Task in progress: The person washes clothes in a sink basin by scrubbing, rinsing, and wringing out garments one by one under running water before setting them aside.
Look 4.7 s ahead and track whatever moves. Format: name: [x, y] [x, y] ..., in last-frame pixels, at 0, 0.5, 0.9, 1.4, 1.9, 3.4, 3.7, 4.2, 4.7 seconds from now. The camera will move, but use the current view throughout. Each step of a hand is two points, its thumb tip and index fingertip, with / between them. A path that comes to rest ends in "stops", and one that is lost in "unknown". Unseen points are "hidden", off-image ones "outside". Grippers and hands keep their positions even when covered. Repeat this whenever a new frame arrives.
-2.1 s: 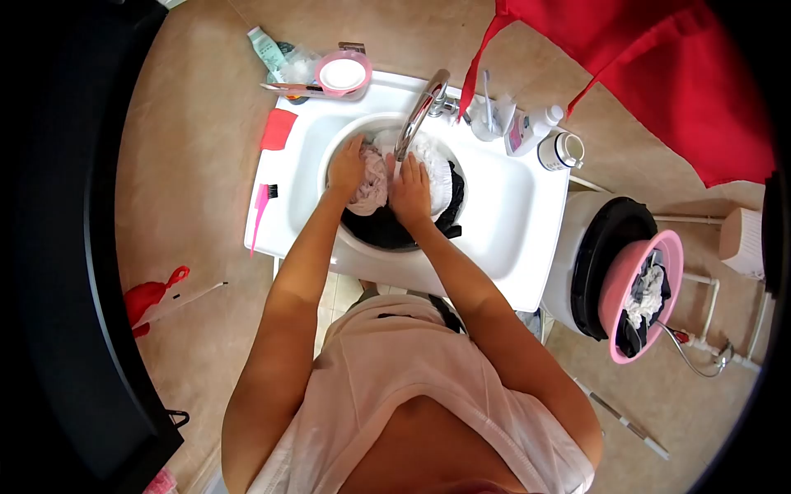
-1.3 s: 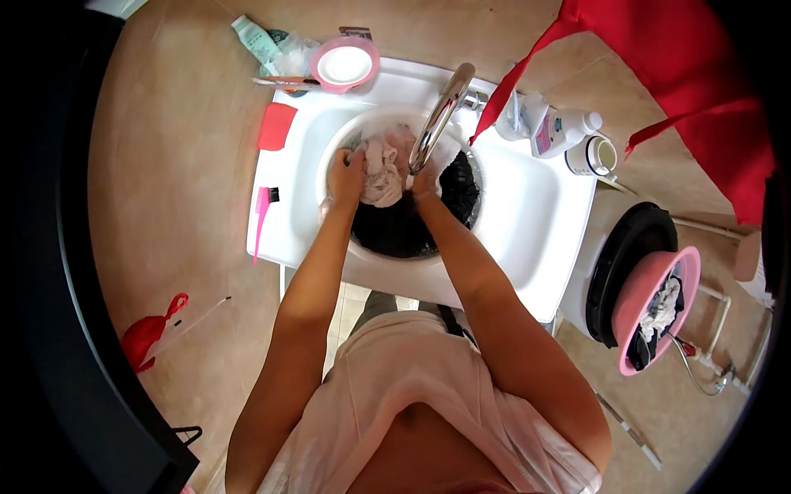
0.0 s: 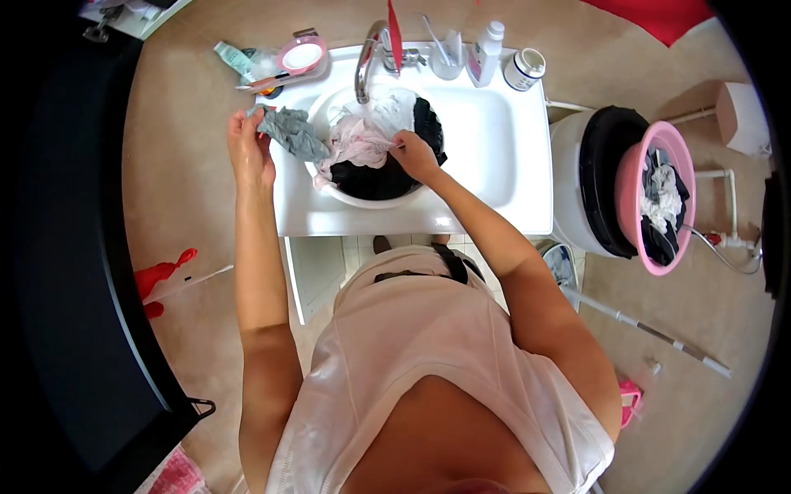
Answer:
small gray cloth: [289, 131] [353, 123] [365, 123] [446, 143] [534, 121] [534, 157] [530, 156] [541, 160] [541, 160]
pale pink garment: [356, 143] [350, 142] [350, 142] [350, 142] [350, 142] [355, 128] [339, 136] [349, 126] [387, 151]
left hand: [260, 112]/[250, 112] [314, 118]/[317, 105] [339, 141]/[335, 138] [445, 114]/[447, 113] [581, 157]/[574, 144] [360, 143]/[344, 125] [318, 128]/[314, 133] [301, 95]/[303, 106] [376, 131]/[368, 134]
right hand: [391, 149]/[396, 143] [379, 108]/[367, 106] [385, 114]/[384, 103] [473, 133]/[453, 134] [568, 131]/[547, 119] [535, 158]/[557, 142] [542, 150]/[556, 130] [428, 140]/[424, 132] [364, 122]/[346, 131]

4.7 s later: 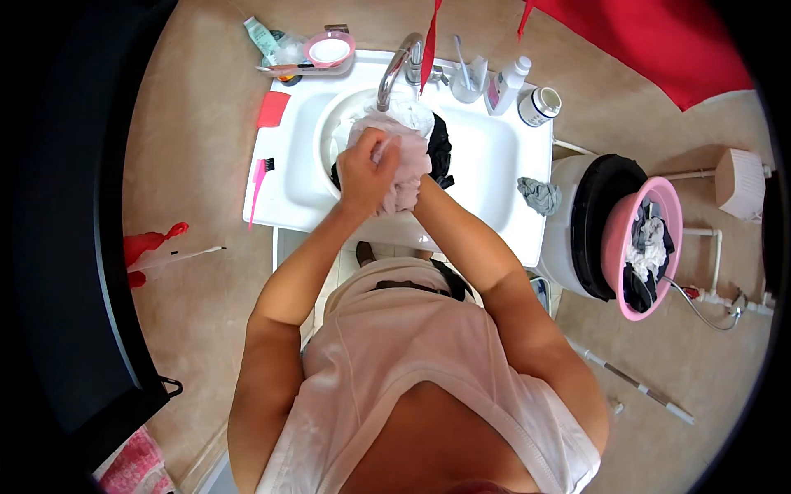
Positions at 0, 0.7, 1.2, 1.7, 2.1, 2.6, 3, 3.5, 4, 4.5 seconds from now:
pale pink garment: [400, 163] [380, 160] [381, 143] [373, 139] [376, 142] [402, 155] [400, 72] [408, 141] [412, 153] [429, 164]
left hand: [396, 143]/[387, 144] [377, 146]/[370, 127] [377, 132]/[367, 132] [367, 128]/[359, 121] [369, 156]/[353, 145] [402, 131]/[402, 111] outside [337, 123]/[337, 120] [368, 117]/[393, 114] [450, 187]/[458, 172]
right hand: [379, 129]/[359, 134] [388, 145]/[390, 124] [394, 129]/[397, 121] [391, 128]/[396, 117] [393, 129]/[390, 122] [403, 164]/[412, 125] [368, 160]/[396, 100] [461, 126]/[453, 116] [468, 125]/[433, 111] [412, 153]/[415, 132]

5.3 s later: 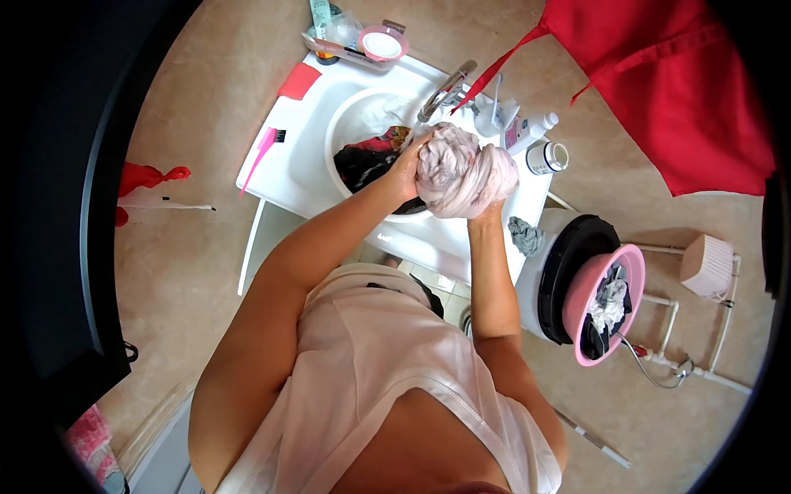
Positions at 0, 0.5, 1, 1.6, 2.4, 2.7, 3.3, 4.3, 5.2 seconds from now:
pale pink garment: [461, 173] [472, 156] [459, 152] [452, 164] [526, 250] [510, 261] stops
red and gray garment: [377, 143] [377, 143] [377, 143] [377, 143] [377, 143] [377, 143] [377, 143] [389, 139] [357, 106]
black garment: [367, 168] [367, 168] [367, 168] [367, 168] [367, 168] [367, 168] [404, 174] [375, 205] [375, 182]
multicolored floral cloth: [398, 136] [398, 136] [398, 136] [398, 136] [398, 136] [398, 136] [398, 136] [377, 137] [386, 134]
left hand: [433, 128]/[456, 136] [490, 151]/[472, 145] [494, 208]/[492, 196] [464, 219]/[465, 210] [516, 237]/[517, 243] [493, 273]/[487, 253] [410, 191]/[414, 180] [378, 145]/[370, 129] [342, 62]/[353, 67]
right hand: [467, 159]/[476, 154] [482, 142]/[464, 131] [474, 130]/[455, 127] [445, 140]/[442, 145] [557, 223]/[554, 224] [531, 238]/[539, 238] [488, 203]/[494, 192] [388, 146]/[393, 130] [399, 160]/[394, 156]

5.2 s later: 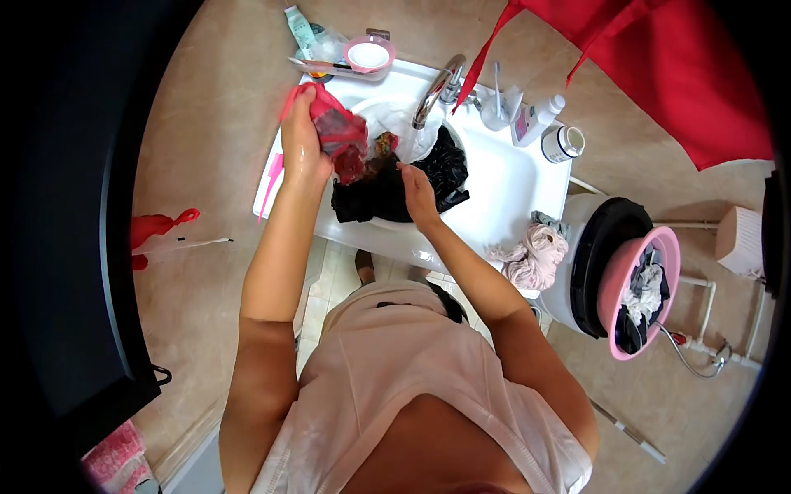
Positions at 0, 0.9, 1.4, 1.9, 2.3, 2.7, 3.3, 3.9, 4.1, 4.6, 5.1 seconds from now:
red and gray garment: [336, 130] [399, 147] [394, 143] [393, 143] [383, 147] [382, 170] [451, 185] [523, 180] [544, 199] [542, 200] [553, 204]
white garment: [404, 127] [404, 127] [404, 127] [404, 127] [404, 127] [404, 127] [404, 127] [404, 127] [404, 127] [392, 126] [394, 158]
black garment: [391, 191] [399, 195] [399, 195] [399, 195] [399, 195] [399, 195] [399, 195] [399, 178] [420, 177] [421, 179] [426, 182]
left hand: [311, 90]/[325, 91] [373, 143]/[355, 126] [389, 161]/[375, 140] [374, 166]/[368, 149] [382, 181]/[381, 170] [368, 146]/[381, 156] [478, 184]/[457, 190] [463, 176]/[459, 171] [412, 170]/[407, 159] [393, 161]/[402, 142] [395, 218]/[392, 207]
right hand: [402, 171]/[398, 166] [424, 145]/[438, 129] [394, 157]/[393, 133] [379, 147]/[381, 134] [399, 156]/[402, 150] [397, 150]/[390, 157] [442, 154]/[426, 158] [561, 165]/[552, 170] [567, 185]/[581, 189] [558, 200]/[578, 192] [425, 154]/[433, 138]

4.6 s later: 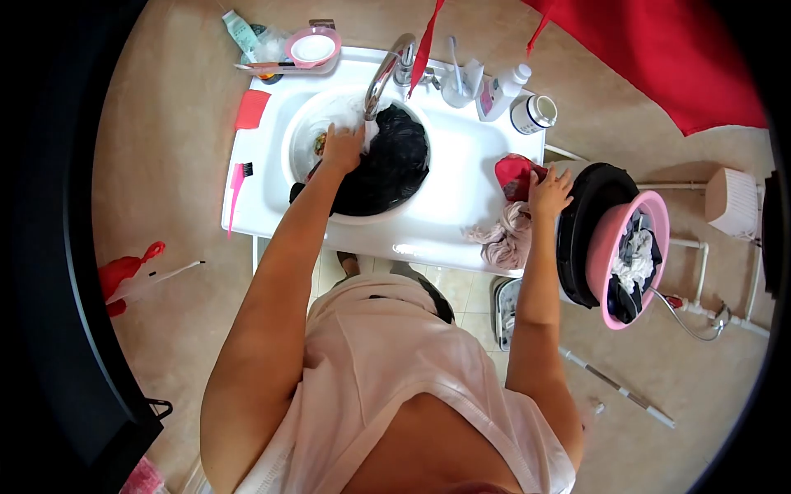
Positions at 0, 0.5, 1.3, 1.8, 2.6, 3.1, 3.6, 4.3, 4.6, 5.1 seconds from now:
white garment: [345, 120] [344, 162] [349, 153] [345, 146] [305, 111] [218, 118] [308, 107] [254, 57] [355, 171] [365, 163]
black garment: [386, 168] [390, 172] [364, 180] stops
left hand: [354, 154]/[361, 133] [358, 217]/[353, 207] [345, 161]/[335, 139] [329, 153]/[328, 143] [247, 92]/[254, 77] unknown
right hand: [534, 174]/[554, 164] [383, 144]/[389, 126] [358, 158]/[342, 133] [346, 155]/[331, 136] [311, 158]/[330, 114] [144, 41]/[139, 20] [299, 128]/[301, 122] [220, 71]/[232, 5] [374, 164]/[353, 120] [364, 159]/[372, 141]

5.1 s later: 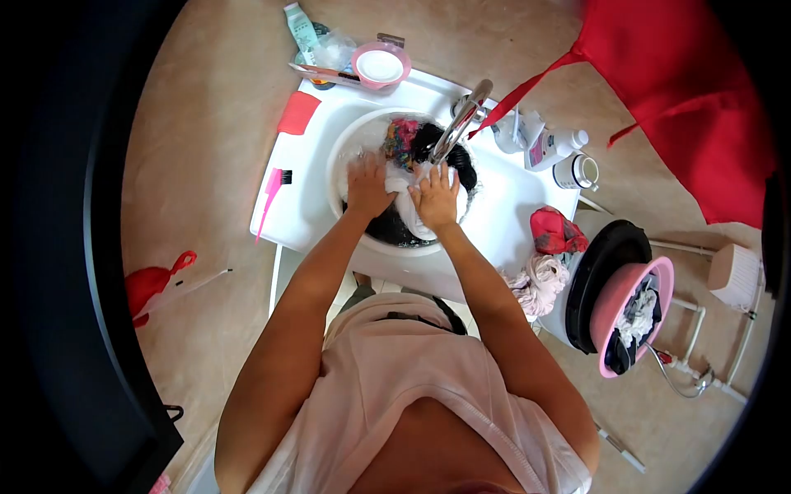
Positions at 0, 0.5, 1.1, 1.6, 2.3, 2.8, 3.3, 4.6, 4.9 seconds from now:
white garment: [408, 191] [407, 192] [410, 203] [395, 218] [447, 243] [488, 250] [502, 250] [549, 280] [562, 284]
black garment: [393, 227] [393, 227] [393, 227] [393, 227] [393, 227] [393, 227] [393, 227] [438, 190] [428, 203]
left hand: [393, 192]/[381, 155] [392, 192]/[376, 163] [370, 209]/[368, 184] [337, 194]/[339, 181] [406, 208]/[424, 202] [484, 238]/[481, 229] [492, 246]/[485, 234] [417, 210]/[424, 189] [405, 200]/[399, 194]
right hand: [411, 191]/[421, 173] [410, 186]/[415, 167] [410, 228]/[420, 190] [374, 236]/[397, 199] [509, 230]/[475, 205] [513, 222]/[498, 209] [522, 233]/[524, 218] [574, 257]/[594, 251] [501, 210]/[519, 185]

